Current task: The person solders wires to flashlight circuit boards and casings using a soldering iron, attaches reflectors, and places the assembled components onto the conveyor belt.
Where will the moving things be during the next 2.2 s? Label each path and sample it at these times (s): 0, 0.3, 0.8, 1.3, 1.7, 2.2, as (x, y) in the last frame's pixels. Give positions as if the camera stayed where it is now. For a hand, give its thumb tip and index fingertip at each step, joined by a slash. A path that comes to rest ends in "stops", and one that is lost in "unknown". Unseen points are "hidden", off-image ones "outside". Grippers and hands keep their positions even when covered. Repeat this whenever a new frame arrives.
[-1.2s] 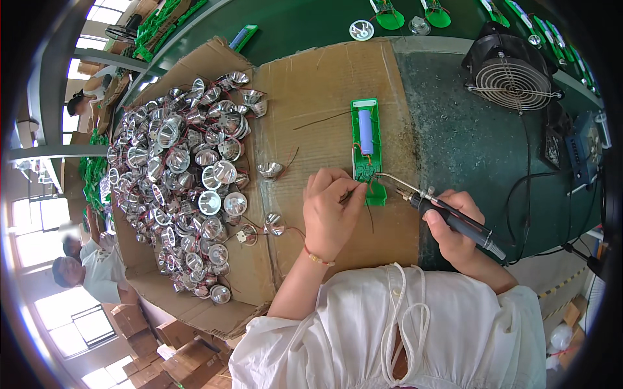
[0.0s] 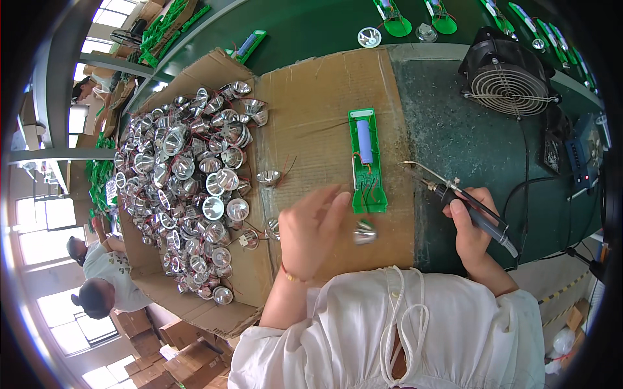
soldering iron: (473, 212) (474, 203) (465, 213) (474, 196) (470, 199) (442, 224)
green flashlight casing with battery: (366, 160) (352, 80) (335, 13) stops
green flashlight casing with battery: (247, 47) (247, 47) (257, 43) (360, 151) (359, 161) (359, 161)
silver reflector with wires: (365, 231) (349, 142) (334, 42) stops
left hand: (345, 197)/(341, 191) (341, 110)/(336, 114) (257, 53)/(253, 37) (374, 150)/(348, 117) (290, 166)/(283, 165) (353, 190)/(349, 190)
right hand: (454, 200)/(460, 195) (452, 189)/(457, 188) (444, 206)/(454, 201) (456, 183)/(457, 180) (451, 184)/(455, 182) (416, 217)/(424, 208)

